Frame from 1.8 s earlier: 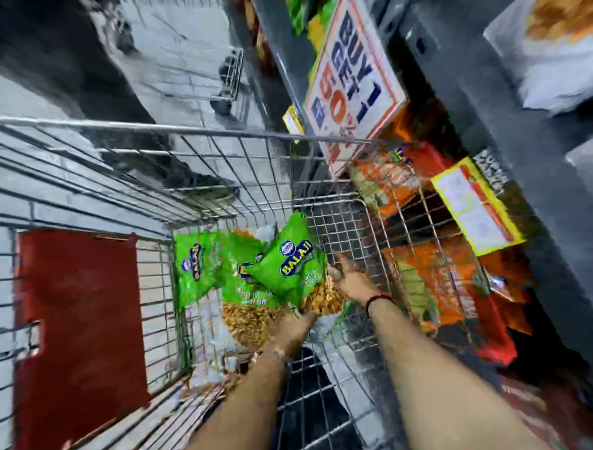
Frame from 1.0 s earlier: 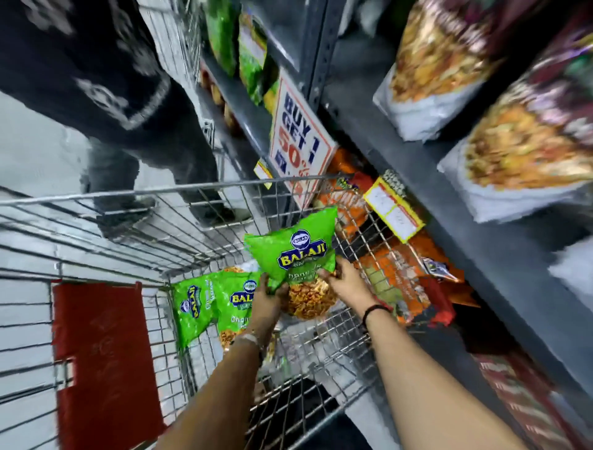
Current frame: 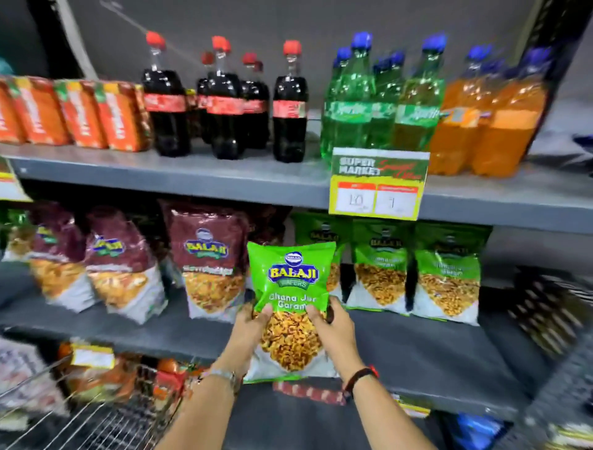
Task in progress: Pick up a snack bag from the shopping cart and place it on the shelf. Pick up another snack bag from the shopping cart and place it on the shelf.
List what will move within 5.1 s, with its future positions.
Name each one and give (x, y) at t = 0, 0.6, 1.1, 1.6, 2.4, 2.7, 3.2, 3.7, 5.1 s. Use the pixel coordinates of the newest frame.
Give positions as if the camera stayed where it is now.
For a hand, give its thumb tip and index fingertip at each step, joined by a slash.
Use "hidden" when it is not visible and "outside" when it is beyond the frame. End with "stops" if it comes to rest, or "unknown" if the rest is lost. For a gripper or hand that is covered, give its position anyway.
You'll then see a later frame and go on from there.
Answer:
green Balaji snack bag: (291, 311) (306, 281) (295, 273) stops
green Balaji snack bag: outside outside outside outside outside outside outside (277, 340) (375, 280)
left hand: (271, 307)/(270, 299) (289, 267)/(287, 266) (250, 306)/(240, 298) outside outside outside outside (266, 365)/(249, 340) (289, 336)/(276, 316)
right hand: (307, 306)/(319, 297) (312, 267)/(324, 268) (304, 286)/(316, 279) (72, 421)/(89, 402) outside outside outside/(24, 412) (291, 355)/(299, 330) (346, 318)/(352, 299)

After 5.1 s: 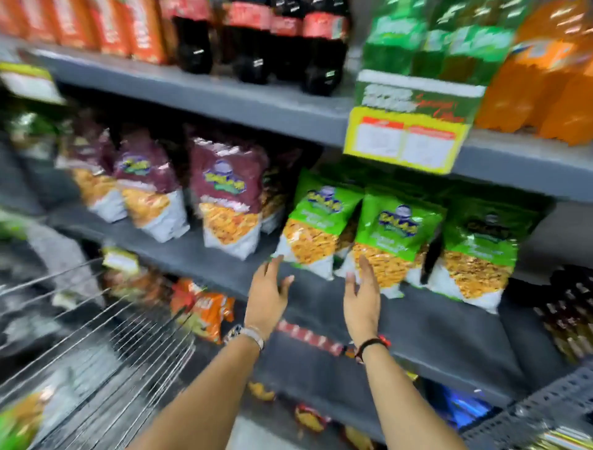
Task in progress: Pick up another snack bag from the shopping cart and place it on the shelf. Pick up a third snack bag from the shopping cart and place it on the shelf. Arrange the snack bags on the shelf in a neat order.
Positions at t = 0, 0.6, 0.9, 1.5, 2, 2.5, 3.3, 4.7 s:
green Balaji snack bag: (23, 418) (23, 418) (23, 418) (3, 440) (37, 435) (24, 386) (350, 263) (478, 281)
left hand: (290, 276)/(281, 257) outside outside (14, 424)/(8, 447) (20, 441)/outside (0, 395)/(1, 396) (334, 254)/(334, 234) (459, 294)/(446, 269)
right hand: (349, 272)/(361, 256) (43, 321)/(55, 309) (14, 375)/(24, 367) (32, 409)/(37, 399) (52, 431)/(61, 414) (42, 391)/(53, 371) (359, 299)/(365, 271) (488, 311)/(496, 305)

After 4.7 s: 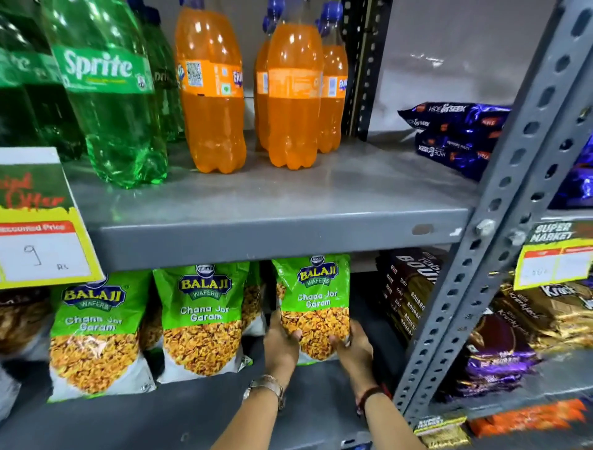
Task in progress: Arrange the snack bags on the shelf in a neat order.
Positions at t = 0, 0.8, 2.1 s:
green Balaji snack bag: (97, 334) (97, 334) (116, 329)
green Balaji snack bag: (202, 320) (195, 317) (220, 316)
left hand: (300, 332)/(283, 308) (182, 352)/(153, 322) (70, 346)/(44, 336)
right hand: (330, 337)/(336, 324) (207, 356)/(235, 325) (96, 348)/(142, 327)

